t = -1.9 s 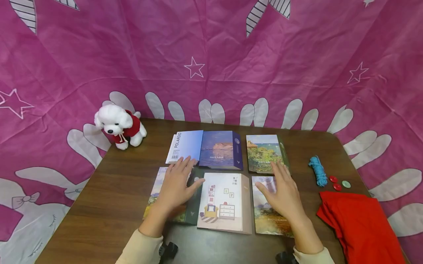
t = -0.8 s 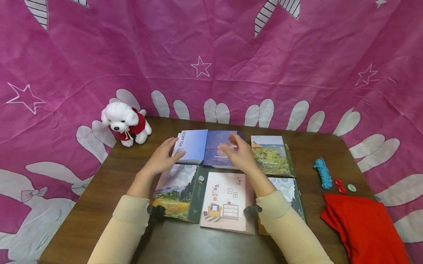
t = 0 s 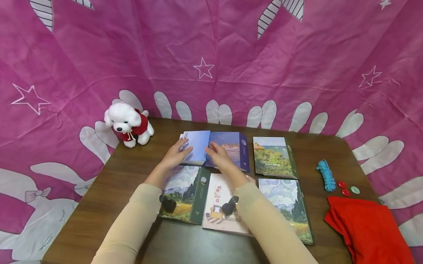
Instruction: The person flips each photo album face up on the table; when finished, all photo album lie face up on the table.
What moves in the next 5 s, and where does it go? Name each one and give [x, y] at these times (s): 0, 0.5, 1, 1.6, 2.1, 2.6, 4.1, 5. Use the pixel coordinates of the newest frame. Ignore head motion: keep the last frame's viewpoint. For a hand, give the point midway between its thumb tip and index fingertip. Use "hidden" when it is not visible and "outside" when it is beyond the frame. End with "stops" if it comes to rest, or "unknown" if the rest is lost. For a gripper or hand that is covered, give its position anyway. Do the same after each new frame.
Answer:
purple seascape photo album: [227, 150] [227, 150] [227, 150] [227, 150] [227, 150] [227, 150] [241, 144] [230, 152]
left hand: [189, 143] [194, 141] [192, 137] [180, 138] [178, 139] [200, 138] [235, 142] [217, 138]
right hand: [205, 145] [204, 140] [203, 136] [197, 145] [199, 146] [227, 136] [249, 135] [248, 145]

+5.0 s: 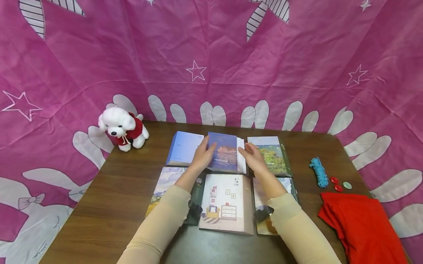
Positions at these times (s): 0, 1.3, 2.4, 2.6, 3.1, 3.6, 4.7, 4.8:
left hand: [211, 139] [269, 153] [259, 145] [253, 145] [231, 147] [198, 159] [171, 183] [173, 183]
right hand: [241, 145] [290, 146] [282, 151] [281, 150] [264, 151] [233, 164] [195, 185] [195, 183]

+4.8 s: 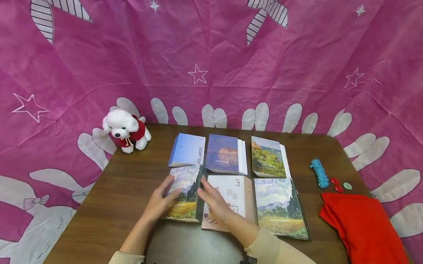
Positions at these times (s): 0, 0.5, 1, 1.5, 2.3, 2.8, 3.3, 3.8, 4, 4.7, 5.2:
wheat field and cypress photo album: [182, 193] [189, 189] [192, 188] [178, 186] [173, 192] [173, 192] [169, 192] stops
pink room illustration photo album: [227, 203] [227, 203] [227, 203] [227, 203] [227, 203] [227, 203] [227, 203] [227, 203] [227, 204] [238, 193] [236, 190]
left hand: [175, 183] [180, 182] [186, 179] [173, 177] [155, 179] [157, 173] [188, 175] [211, 188] [215, 192] [231, 187] [231, 179]
right hand: [198, 183] [207, 182] [204, 174] [190, 175] [190, 181] [205, 175] [239, 171] [246, 181] [245, 183] [251, 174] [245, 171]

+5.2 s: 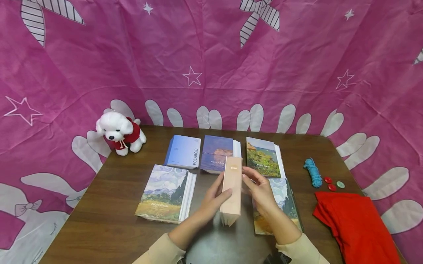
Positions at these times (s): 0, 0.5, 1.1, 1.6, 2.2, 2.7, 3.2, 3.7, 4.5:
pink room illustration photo album: [231, 191] [217, 192] [215, 199] stops
wheat field and cypress photo album: [276, 206] [276, 206] [276, 206] [276, 206] [276, 206] [273, 208] [282, 199] [282, 197] hidden
left hand: [225, 180] [208, 180] [200, 183] [209, 167] [253, 190] [260, 203] [269, 201] [270, 191] unknown
right hand: [240, 172] [229, 178] [232, 179] [250, 170] [291, 177] [292, 187] [295, 182] [286, 182] unknown

